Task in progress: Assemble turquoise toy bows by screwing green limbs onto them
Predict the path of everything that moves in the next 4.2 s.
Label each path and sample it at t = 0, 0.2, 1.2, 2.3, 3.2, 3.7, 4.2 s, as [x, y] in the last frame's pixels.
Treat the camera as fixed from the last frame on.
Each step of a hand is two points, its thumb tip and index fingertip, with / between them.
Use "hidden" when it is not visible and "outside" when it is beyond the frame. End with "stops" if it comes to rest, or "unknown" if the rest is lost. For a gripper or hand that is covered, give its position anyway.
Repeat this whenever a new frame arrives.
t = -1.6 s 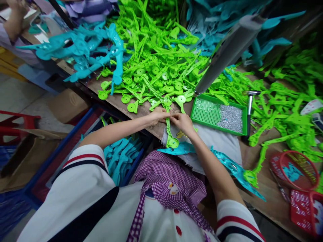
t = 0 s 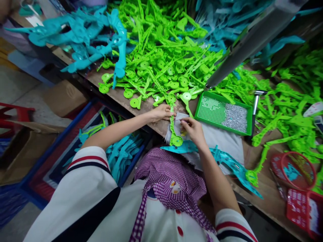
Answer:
right hand: [180, 121]/[179, 122] [183, 117]/[180, 119] [171, 127]/[175, 128] [173, 128]/[171, 130] [171, 125]/[173, 126] [174, 128]/[174, 128] [173, 127]/[173, 129]

